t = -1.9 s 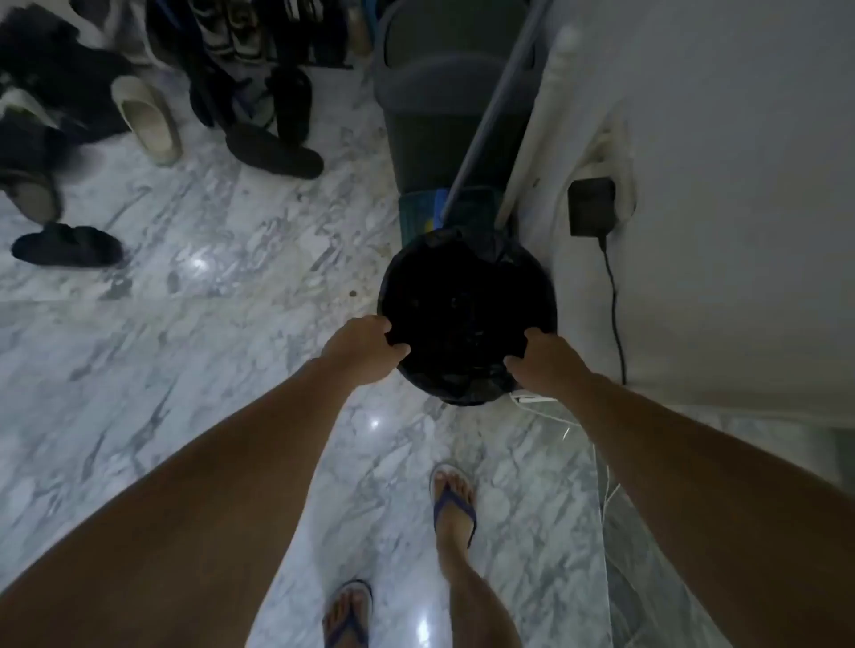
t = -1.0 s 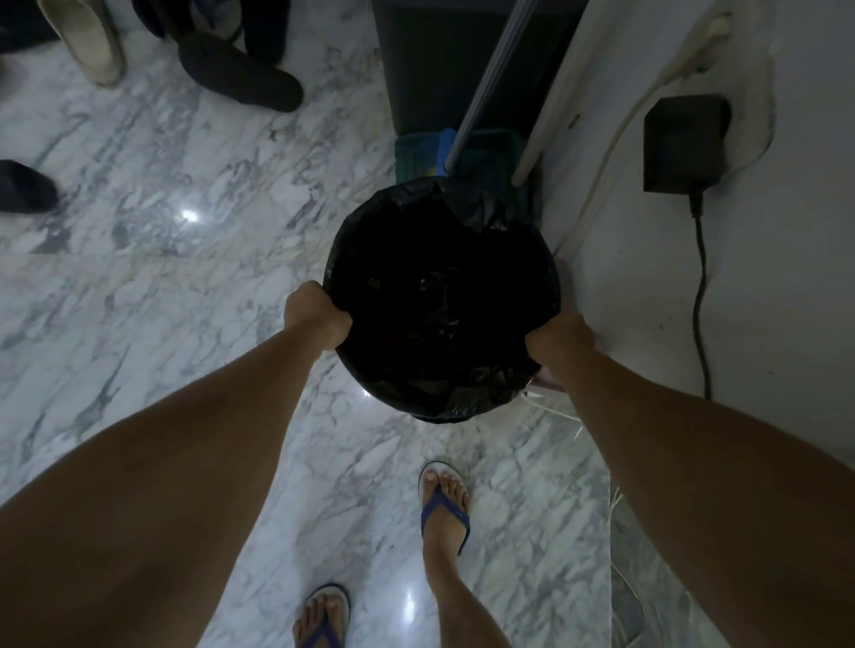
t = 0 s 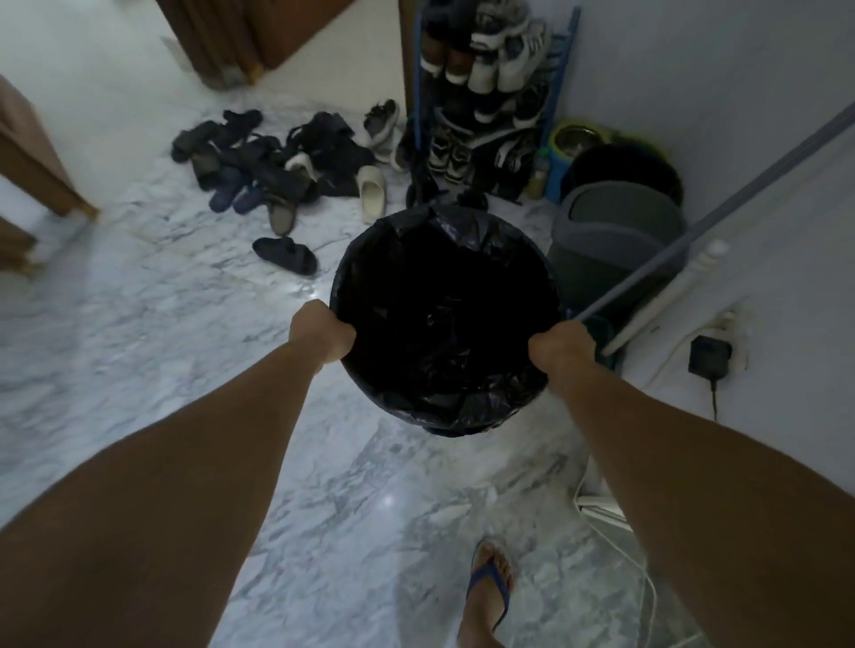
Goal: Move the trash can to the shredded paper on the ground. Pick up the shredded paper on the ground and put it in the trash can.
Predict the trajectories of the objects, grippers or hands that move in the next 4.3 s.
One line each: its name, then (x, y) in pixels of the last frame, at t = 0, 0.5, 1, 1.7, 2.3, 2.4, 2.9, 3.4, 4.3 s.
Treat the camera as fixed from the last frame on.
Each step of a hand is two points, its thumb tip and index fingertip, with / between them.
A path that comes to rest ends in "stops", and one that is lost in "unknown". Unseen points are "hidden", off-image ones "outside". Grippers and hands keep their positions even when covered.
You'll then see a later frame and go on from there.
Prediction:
pink trash can with black liner: (446, 318) (195, 330) outside outside hidden hidden outside outside outside
left hand: (337, 335)/(336, 335) outside outside unknown
right hand: (537, 340)/(549, 344) (284, 320)/(290, 327) outside outside unknown

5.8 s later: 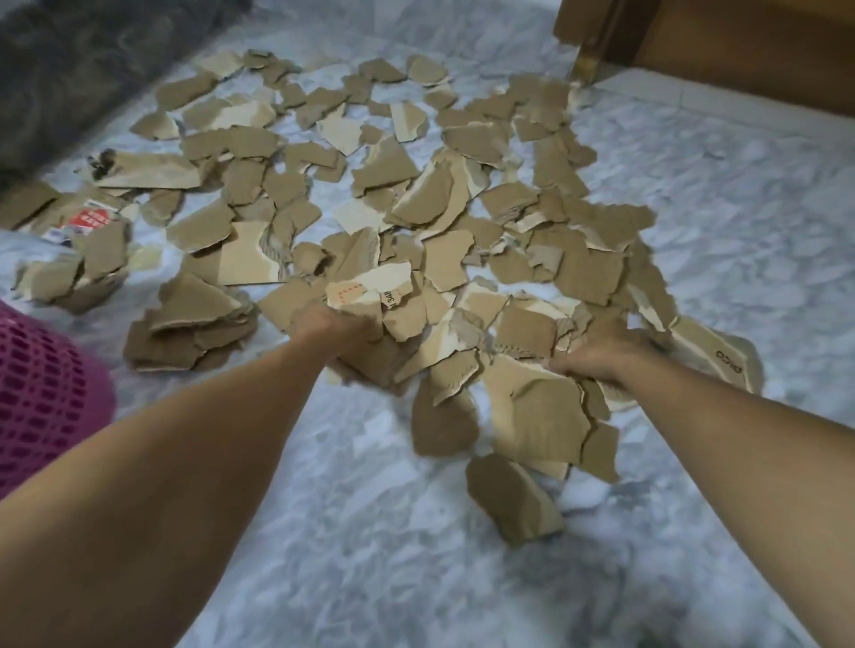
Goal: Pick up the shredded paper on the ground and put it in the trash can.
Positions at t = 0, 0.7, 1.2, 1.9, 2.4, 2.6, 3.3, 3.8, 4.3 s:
handful of cardboard scraps with printed piece: (370, 307) (399, 344) (403, 349) (339, 277) outside outside outside hidden hidden
handful of cardboard scraps: (534, 394) (535, 392) (520, 396) (518, 322) (339, 160) (131, 92) outside hidden hidden
left hand: (380, 320)/(330, 317) (400, 356)/(383, 346) (408, 348)/(384, 337) (353, 255)/(328, 249) outside outside outside outside (236, 184)/(213, 199)
right hand: (536, 367)/(603, 333) (529, 357)/(610, 326) (496, 370)/(536, 345) (498, 311)/(506, 298) (255, 152)/(311, 160) outside/(114, 79) outside outside (351, 189)/(362, 182)

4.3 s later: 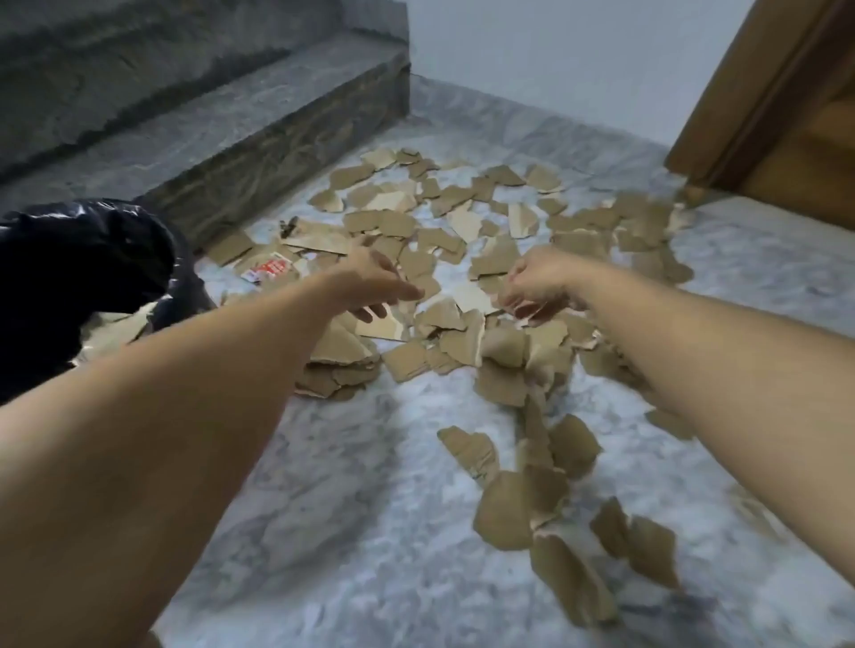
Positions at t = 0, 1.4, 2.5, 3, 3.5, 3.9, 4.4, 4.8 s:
handful of cardboard scraps: (505, 505) (525, 514) (501, 486) (476, 376) (461, 347) (468, 337) (426, 252) (155, 177)
handful of cardboard scraps: (639, 541) (624, 562) (574, 565) (557, 398) (537, 356) (541, 353) (526, 262) (328, 177)
left hand: (424, 293)/(402, 296) (497, 497)/(490, 476) (475, 464)/(475, 456) (457, 367)/(451, 363) (450, 342)/(447, 340) (447, 344)/(442, 331) (416, 269)/(413, 253) (196, 208)/(183, 189)
right hand: (498, 304)/(505, 298) (603, 552)/(609, 528) (565, 574)/(566, 532) (553, 383)/(557, 374) (532, 349)/(534, 350) (524, 352)/(544, 333) (518, 265)/(533, 224) (319, 193)/(353, 109)

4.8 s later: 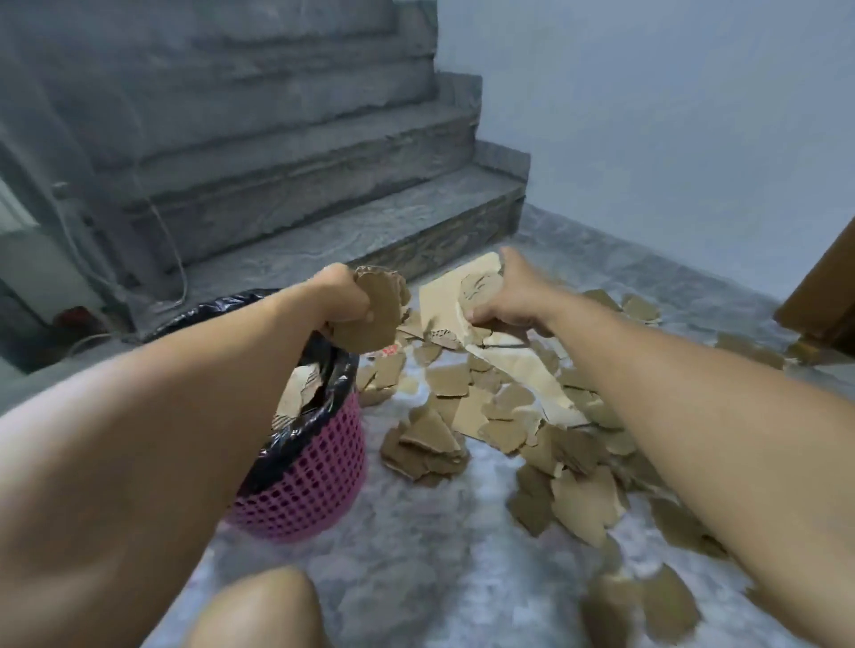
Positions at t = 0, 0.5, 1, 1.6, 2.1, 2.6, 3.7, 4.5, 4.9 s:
handful of cardboard scraps: (374, 307) (237, 407) hidden hidden hidden hidden hidden hidden hidden
handful of cardboard scraps: (478, 314) (291, 359) hidden hidden hidden hidden hidden hidden hidden
handful of cardboard scraps: (425, 445) (425, 445) (425, 445) (425, 445) (443, 434) (453, 425) (362, 281) (236, 418) hidden
handful of cardboard scraps: hidden hidden hidden (553, 434) (527, 451) (513, 457) (469, 286) (281, 391) hidden
left hand: (372, 315)/(363, 299) (214, 378)/(197, 370) (334, 314)/(325, 314) (448, 397)/(422, 394) (441, 425)/(384, 453) (459, 422)/(434, 425) (370, 272)/(335, 249) (218, 363)/(181, 368) (319, 327)/(298, 327)
right hand: (462, 319)/(495, 258) (264, 321)/(294, 312) (403, 320)/(404, 318) (524, 406)/(541, 403) (510, 425)/(551, 420) (500, 436)/(514, 425) (459, 273)/(461, 249) (278, 303)/(304, 302) (412, 324)/(421, 323)

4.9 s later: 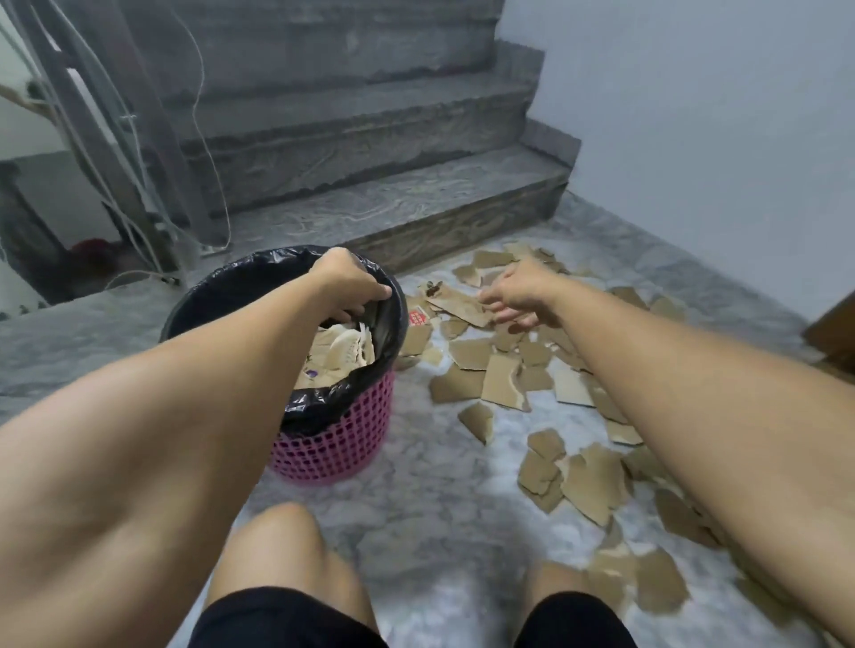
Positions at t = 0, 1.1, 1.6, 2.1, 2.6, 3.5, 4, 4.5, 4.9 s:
handful of cardboard scraps: (608, 575) (645, 597) (717, 588) (678, 534) (644, 503) (648, 522) (666, 467) (573, 317) (315, 261)
handful of cardboard scraps with PICO piece: (660, 581) (680, 594) outside outside (808, 619) (695, 555) (726, 521) (670, 374) (458, 288)
left hand: (393, 293)/(374, 291) (626, 590)/(613, 534) (674, 569)/(661, 556) (646, 510)/(630, 504) (613, 483)/(533, 439) (624, 501)/(607, 481) (611, 440)/(611, 425) (515, 292)/(518, 274) (331, 246)/(329, 229)
right hand: (477, 303)/(484, 303) (656, 603)/(684, 586) outside outside (791, 566)/(835, 605) (685, 534)/(692, 532) (711, 491)/(711, 487) (640, 345)/(646, 339) (444, 261)/(457, 255)

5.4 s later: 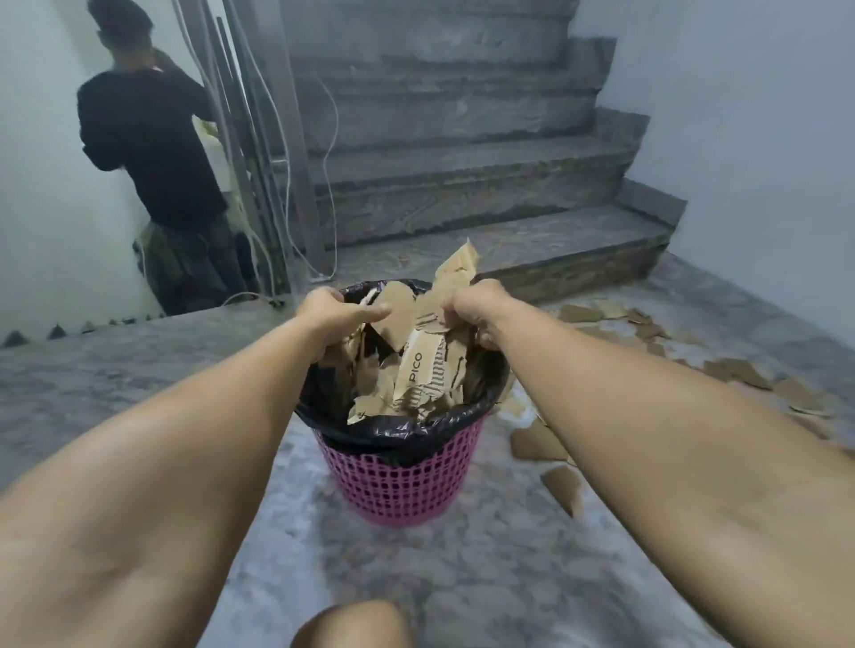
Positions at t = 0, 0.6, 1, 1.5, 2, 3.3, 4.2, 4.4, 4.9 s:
handful of cardboard scraps with PICO piece: (430, 341) (434, 385) hidden hidden hidden hidden hidden hidden hidden
handful of cardboard scraps: hidden (563, 445) (563, 445) (563, 445) (520, 461) (584, 441) (569, 411) (582, 411) (618, 435)
handful of cardboard scraps: hidden hidden (753, 502) (753, 502) (735, 507) (698, 470) (694, 452) (688, 449) (672, 464)
left hand: (389, 305)/(344, 302) (504, 298)/(471, 305) (648, 369)/(614, 373) (639, 447)/(602, 439) (540, 459)/(482, 461) (615, 442)/(573, 424) (594, 410)/(567, 392) (608, 411)/(579, 391) (637, 437)/(615, 417)
right hand: (439, 310)/(452, 307) (559, 322)/(560, 325) (719, 404)/(728, 413) (792, 509)/(801, 514) (726, 484)/(776, 506) (693, 455)/(707, 438) (682, 437)/(731, 438) (677, 435)/(719, 430) (675, 440)/(679, 423)

